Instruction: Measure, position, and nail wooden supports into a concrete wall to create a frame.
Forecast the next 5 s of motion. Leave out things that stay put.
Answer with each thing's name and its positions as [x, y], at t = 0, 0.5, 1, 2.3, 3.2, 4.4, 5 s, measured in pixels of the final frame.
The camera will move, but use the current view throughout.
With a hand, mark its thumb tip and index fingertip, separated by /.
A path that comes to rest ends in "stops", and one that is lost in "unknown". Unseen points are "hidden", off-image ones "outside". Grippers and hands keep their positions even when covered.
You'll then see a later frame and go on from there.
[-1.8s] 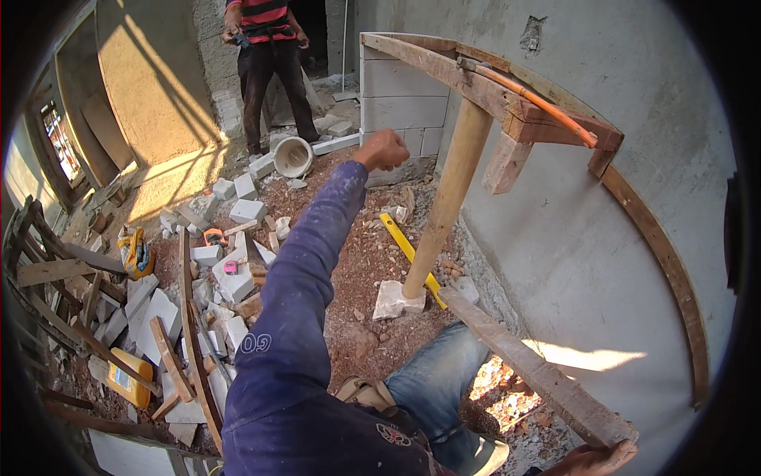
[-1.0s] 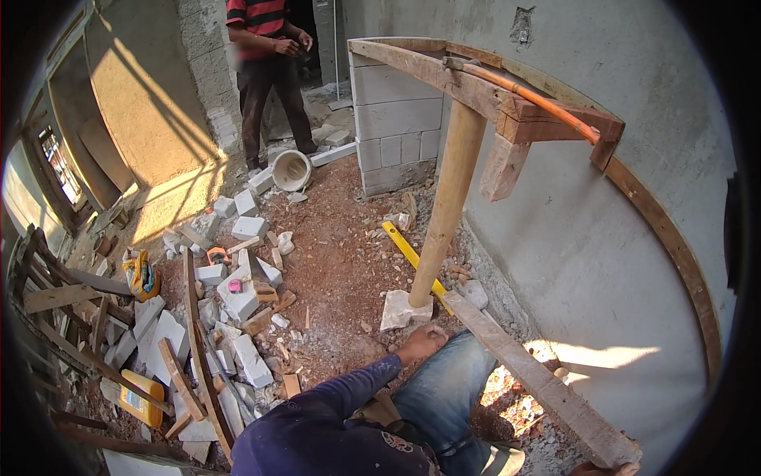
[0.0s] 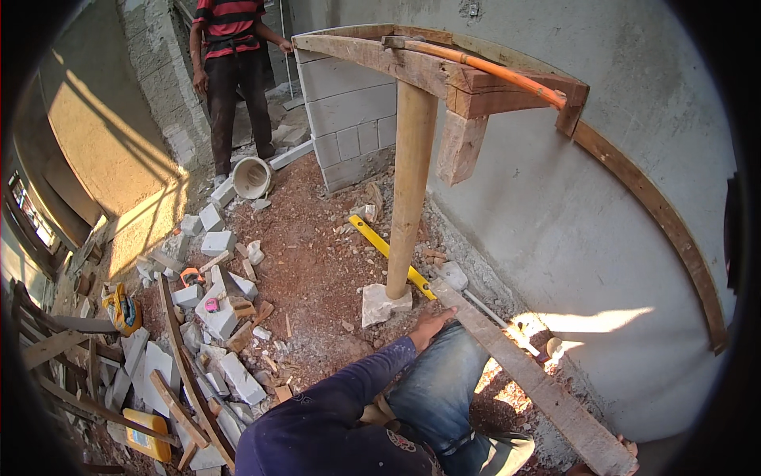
loose wooden beam: [533, 378] [536, 392] [533, 403] [600, 351] [596, 309] [455, 348] [350, 345]
left hand: [457, 307]/[437, 303] [455, 295]/[439, 291] [462, 269]/[443, 261] [444, 190]/[441, 176] [468, 189]/[454, 170] [346, 313]/[327, 313] outside/[297, 475]
right hand: [628, 468]/[631, 452] outside/[626, 467] unknown

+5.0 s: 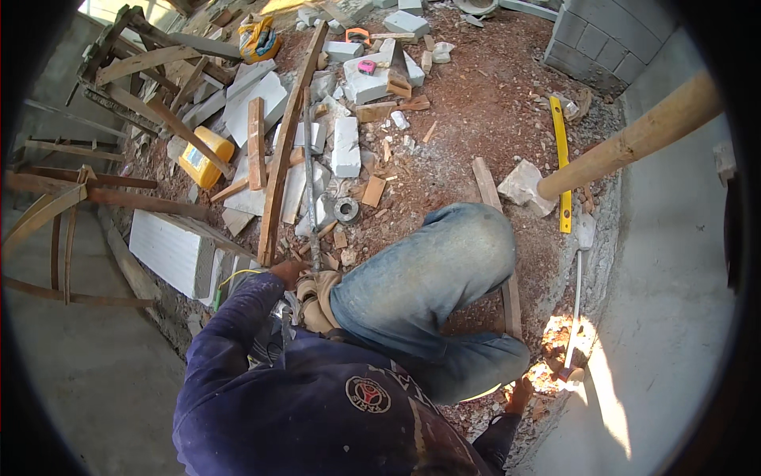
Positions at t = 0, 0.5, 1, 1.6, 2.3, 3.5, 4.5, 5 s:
black bucket with yellow handle: [271, 321] [275, 328] [270, 313] [275, 282] [438, 98] [452, 103] stops
left hand: [304, 280]/[310, 265] [269, 290]/[267, 269] [234, 277]/[231, 271] [257, 267]/[244, 271] [476, 120]/[466, 113] [450, 115]/[448, 117] [440, 126]/[445, 116] [443, 131]/[444, 133]
right hand: [515, 377]/[518, 375] [511, 382]/[512, 380] [552, 338]/[549, 338] [571, 306]/[578, 300] [562, 373]/[565, 369] [531, 307]/[534, 301] [510, 305]/[517, 305] [507, 305]/[513, 302]

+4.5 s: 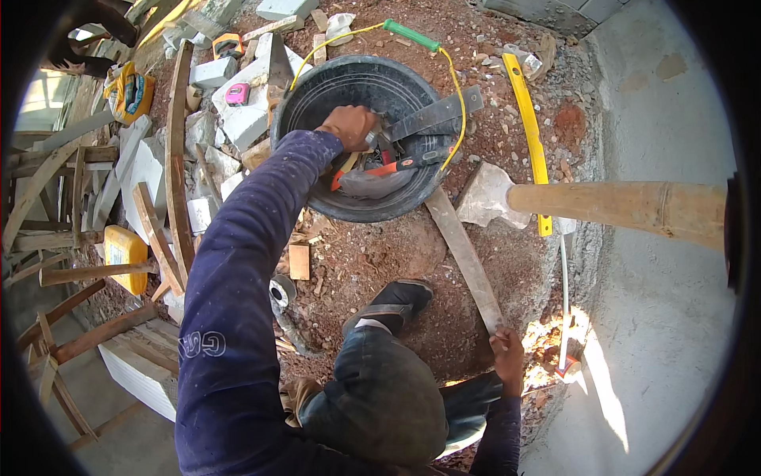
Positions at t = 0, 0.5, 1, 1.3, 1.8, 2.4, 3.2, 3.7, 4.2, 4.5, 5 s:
claw hammer with red and black handle: [398, 165] [398, 165] [398, 165] [398, 165] [398, 165] [398, 165] [304, 92] [565, 338] outside outside outside
metal nail: hidden hidden hidden hidden [367, 90] [456, 303] [488, 345] [494, 375] [530, 441] [544, 468] outside
left hand: [362, 147]/[365, 129] [369, 151]/[371, 152] [368, 153]/[372, 151] [371, 150]/[369, 149] [366, 81]/[368, 84] [371, 204]/[379, 182] [317, 68]/[310, 48] [550, 342]/[553, 312] [504, 475]/outside [538, 471]/[535, 471] outside
right hand: [493, 338]/[501, 332] [489, 338]/[496, 330] [485, 329]/[492, 319] [486, 328]/[494, 318] [488, 326]/[495, 317] [451, 307]/[457, 295] [485, 346]/[496, 335] [508, 383]/[475, 364] [508, 474]/[509, 469] outside outside

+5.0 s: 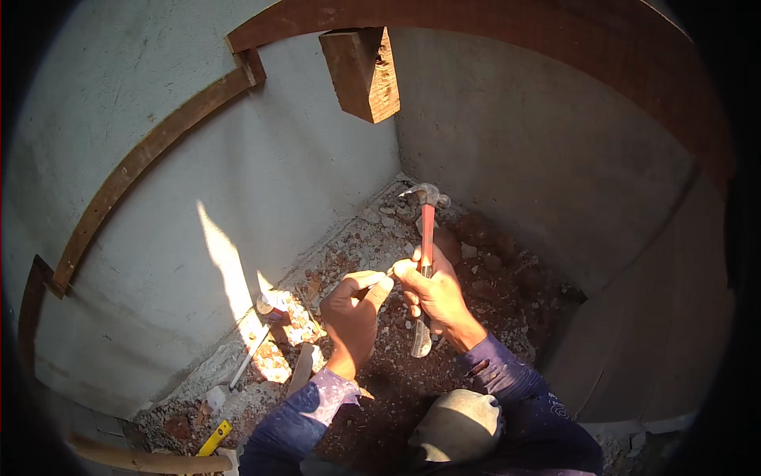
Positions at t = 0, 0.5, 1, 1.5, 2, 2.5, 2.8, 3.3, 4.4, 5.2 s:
claw hammer with red and black handle: [426, 264] [464, 107] [454, 105] [425, 302] [156, 175] [642, 68] [630, 61] [650, 108] [523, 70] [511, 64]
metal nail: [378, 281] [414, 89] [402, 91] [280, 284] [120, 310] [273, 7] [399, 57] [402, 138] [393, 174] [389, 170]
left hand: [383, 283]/[375, 275] [382, 134]/[316, 81] [369, 69]/[370, 71] [293, 294]/[298, 276] [92, 314]/[156, 286] [277, 7]/[284, 13] [390, 55]/[397, 61] [399, 137]/[404, 145] [384, 163]/[386, 180] [380, 158]/[385, 175]
right hand: [398, 266]/[413, 262] [445, 80]/[462, 88] [429, 81]/[444, 87] [388, 293]/[407, 294] [56, 227]/[136, 212] [612, 38]/[621, 65] [592, 37]/[597, 64] [626, 81]/[612, 117] [532, 49]/[538, 85] [522, 42]/[526, 76]

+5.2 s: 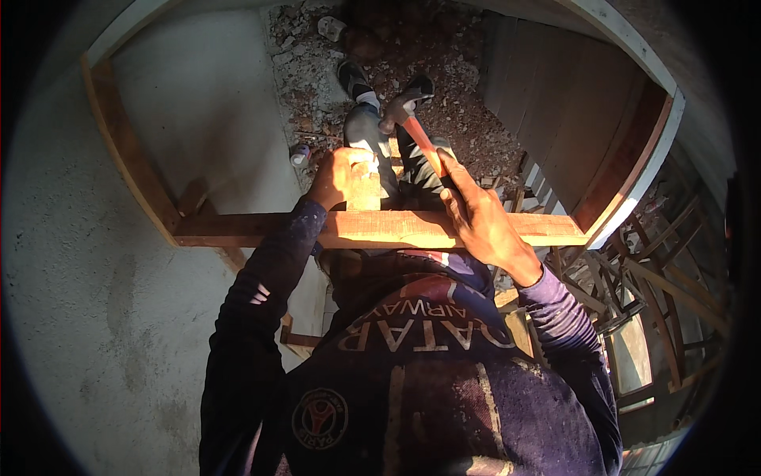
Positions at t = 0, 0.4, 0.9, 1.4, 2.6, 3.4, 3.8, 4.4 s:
claw hammer with red and black handle: [436, 163] [450, 150] [430, 185] [446, 168] [456, 163] [453, 162] [438, 161] [454, 144]
metal nail: [372, 159] [375, 159] [377, 158] [377, 164] stops
left hand: [367, 163]/[370, 158] [365, 164]/[369, 158] [370, 165]/[373, 160] [358, 165]/[365, 161] [390, 172]/[371, 182] [382, 172]/[373, 181] [364, 194]/[367, 182] [362, 201]/[365, 187]
right hand: [448, 193]/[445, 154] [451, 188]/[450, 151] [444, 195]/[440, 159] [454, 191]/[453, 157] [459, 188]/[461, 158] [457, 188]/[457, 173] [447, 186]/[440, 156] [458, 174]/[457, 124]

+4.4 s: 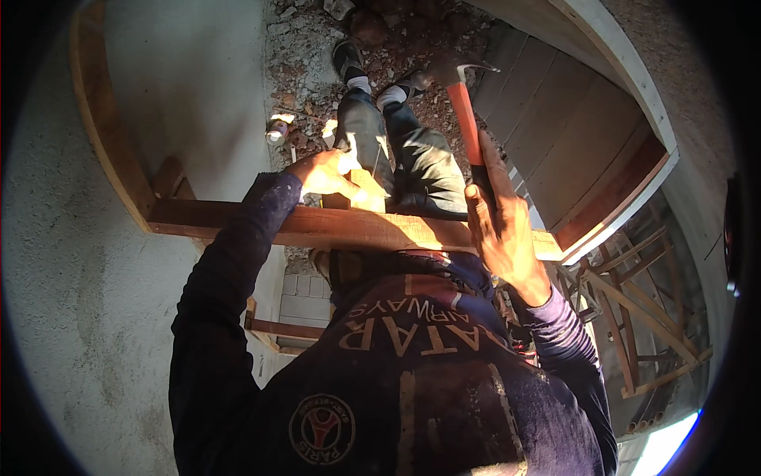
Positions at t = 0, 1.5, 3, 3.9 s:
claw hammer with red and black handle: [476, 161] [461, 167] [448, 174] [463, 166]
left hand: [353, 195]/[354, 180] [374, 167]/[371, 167] [379, 166]/[371, 166] [373, 168]/[373, 169]
right hand: [474, 191]/[482, 142] [464, 197]/[464, 163] [459, 203]/[457, 164] [462, 204]/[458, 180]

